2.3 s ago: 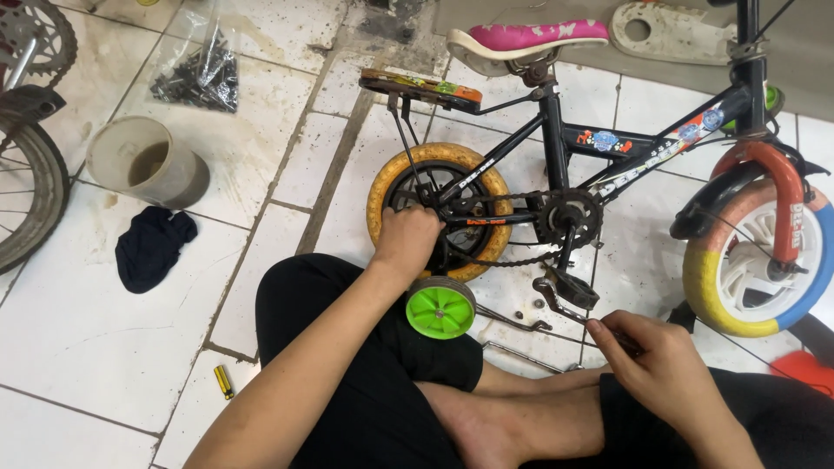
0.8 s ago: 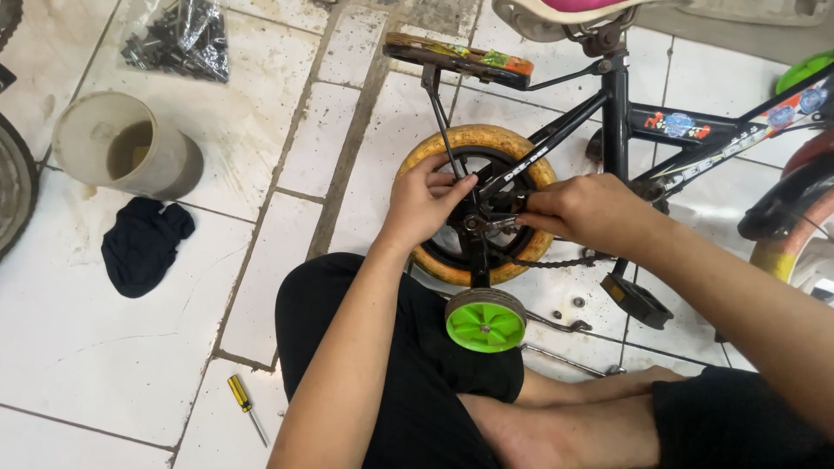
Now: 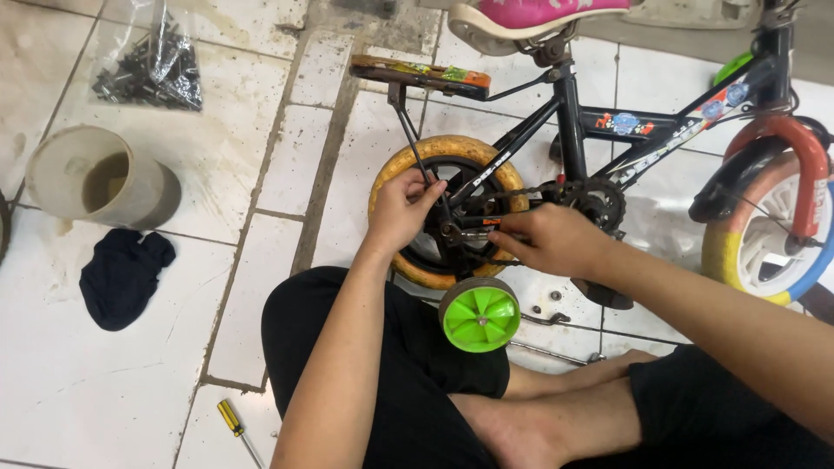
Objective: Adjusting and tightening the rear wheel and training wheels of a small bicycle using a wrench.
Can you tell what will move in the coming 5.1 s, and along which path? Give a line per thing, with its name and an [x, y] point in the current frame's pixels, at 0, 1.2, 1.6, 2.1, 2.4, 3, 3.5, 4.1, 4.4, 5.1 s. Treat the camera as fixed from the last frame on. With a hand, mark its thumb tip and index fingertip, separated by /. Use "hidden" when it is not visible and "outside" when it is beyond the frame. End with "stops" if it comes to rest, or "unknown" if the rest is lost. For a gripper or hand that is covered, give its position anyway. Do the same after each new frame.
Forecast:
metal ring wrench: [513, 236] [515, 237] [519, 204] [501, 163] [505, 166] [506, 244] [517, 208] [510, 237] [515, 242] [505, 185]
right hand: [497, 240]/[511, 243] [490, 241]/[519, 247] [487, 226]/[517, 218] [476, 209]/[496, 194] [479, 211]/[502, 197] [491, 246]/[514, 267] [487, 225]/[518, 223] [488, 243]/[512, 254] [495, 245]/[522, 256] [476, 219]/[503, 208]

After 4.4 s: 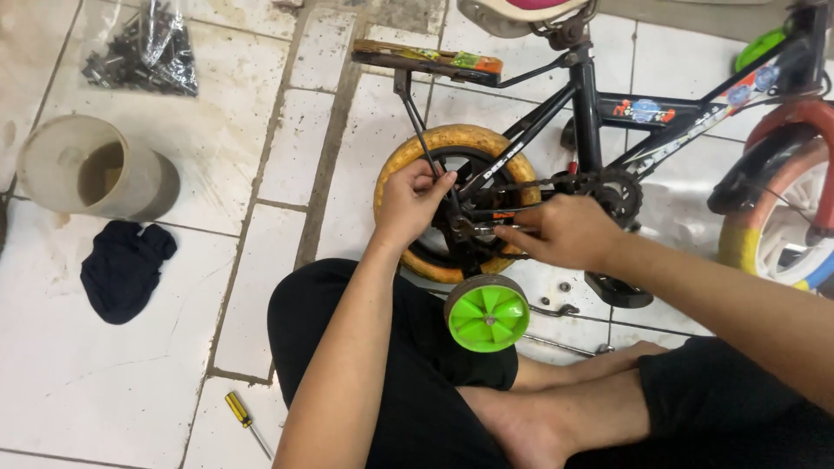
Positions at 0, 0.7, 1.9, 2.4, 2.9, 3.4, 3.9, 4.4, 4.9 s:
metal ring wrench: [524, 231] [515, 171] [521, 170] [508, 247] [600, 242] [710, 325] [692, 327] [679, 334] [678, 335]
left hand: [451, 175]/[443, 180] [449, 179]/[441, 183] [448, 179]/[442, 183] [446, 177]/[439, 181] [450, 188]/[429, 180] [452, 228]/[436, 229] [436, 236]/[439, 230] [434, 231]/[433, 230] [430, 230]/[433, 224]
right hand: [504, 235]/[531, 245] [483, 207]/[511, 195] [488, 207]/[523, 194] [488, 240]/[508, 265] [586, 246]/[624, 268] [708, 325]/[702, 341] [690, 327]/[681, 346] [679, 336]/[669, 353] [675, 337]/[665, 353]

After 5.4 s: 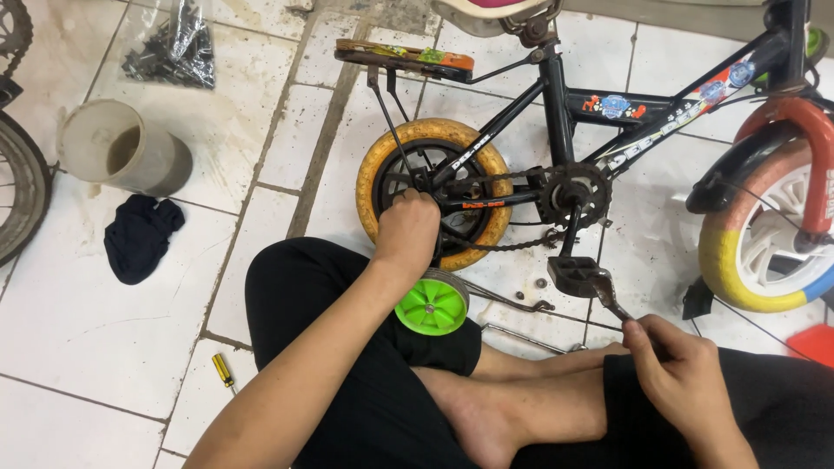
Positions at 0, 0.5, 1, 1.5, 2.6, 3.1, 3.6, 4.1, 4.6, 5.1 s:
metal ring wrench: [633, 330] [620, 333] [598, 359] [543, 355] [554, 380] [520, 326] [490, 198] [482, 196] [475, 172] [458, 129]
left hand: [416, 217]/[416, 211] [436, 210]/[418, 219] [415, 208]/[413, 206] [421, 208]/[416, 205] [420, 208]/[419, 200] [419, 206]/[417, 205] [410, 163]/[396, 161] [423, 175]/[421, 159] [422, 177]/[419, 166] [420, 178]/[415, 167]
right hand: [631, 331]/[627, 347] [614, 340]/[600, 339] [589, 381]/[569, 351] [556, 417]/[555, 403] [550, 410]/[535, 400] [511, 312]/[499, 335] [487, 205]/[499, 203] [481, 204]/[487, 199] [461, 191]/[486, 172] [445, 179]/[470, 145]

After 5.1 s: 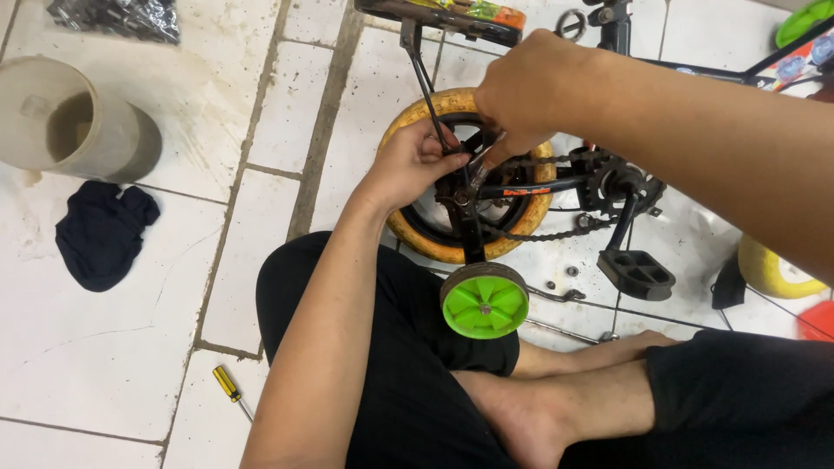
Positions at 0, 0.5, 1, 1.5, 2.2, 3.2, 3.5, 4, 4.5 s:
metal ring wrench: [516, 111] [530, 223] [537, 191] [529, 176] [550, 193] [529, 215] [539, 190] [538, 170] [531, 222]
right hand: [497, 169]/[525, 131] [513, 221]/[542, 249] [523, 196]/[555, 200] [513, 193]/[542, 183] [539, 200]/[561, 205] [512, 219]/[538, 236] [520, 197]/[551, 204] [510, 190]/[543, 188] [513, 231]/[552, 248]

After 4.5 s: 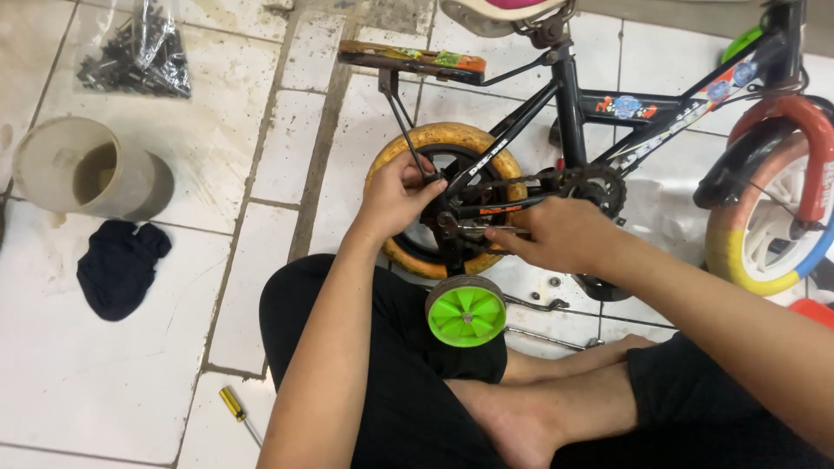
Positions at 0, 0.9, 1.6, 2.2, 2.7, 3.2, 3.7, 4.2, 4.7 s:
metal ring wrench: [513, 231] [639, 307] [612, 315] [605, 321] [615, 322] [613, 322] [598, 328] [584, 335] [586, 337]
left hand: [442, 187]/[430, 173] [433, 224]/[434, 219] [442, 224]/[439, 229] [444, 224]/[436, 220] [438, 220]/[438, 227] [450, 218]/[451, 227] [437, 224]/[439, 228] [448, 216]/[447, 223] [444, 202]/[434, 208]
right hand: [496, 239]/[536, 254] [647, 302]/[650, 339] [630, 315]/[608, 351] [626, 310]/[592, 353] [634, 312]/[602, 354] [633, 311]/[597, 351] [612, 325]/[580, 356] [598, 337]/[567, 363] [603, 328]/[569, 363]

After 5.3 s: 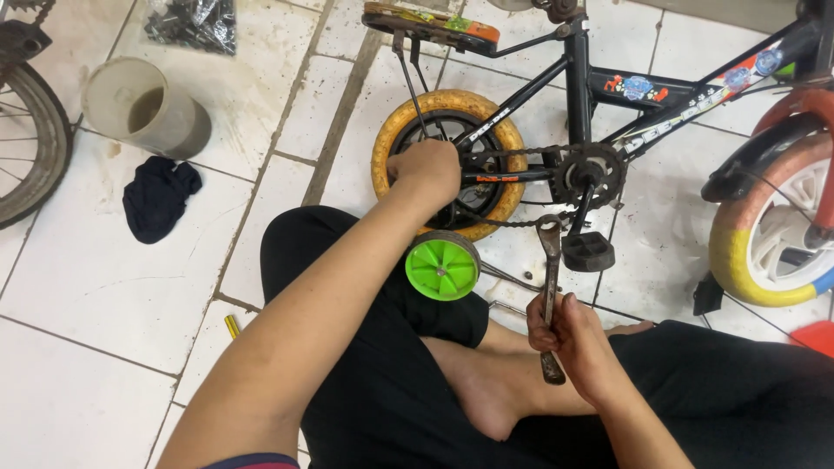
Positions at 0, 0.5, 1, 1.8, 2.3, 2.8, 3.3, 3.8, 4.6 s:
metal ring wrench: [550, 298] [544, 298] [546, 297] [531, 288] [512, 210] [458, 194] [457, 192] [458, 189] [459, 183]
left hand: [439, 172]/[439, 176] [446, 181]/[440, 181] [441, 174]/[439, 183] [448, 182]/[434, 174] [420, 123]/[422, 130] [417, 107]/[432, 110] [422, 113]/[434, 114] [423, 115]/[435, 117] [424, 121]/[431, 122]
right hand: [567, 291]/[531, 318] [556, 294]/[526, 323] [557, 290]/[527, 321] [538, 301]/[519, 298] [498, 214]/[514, 211] [450, 192]/[452, 180] [443, 181]/[452, 178] [445, 175]/[447, 177] [445, 172]/[444, 176]

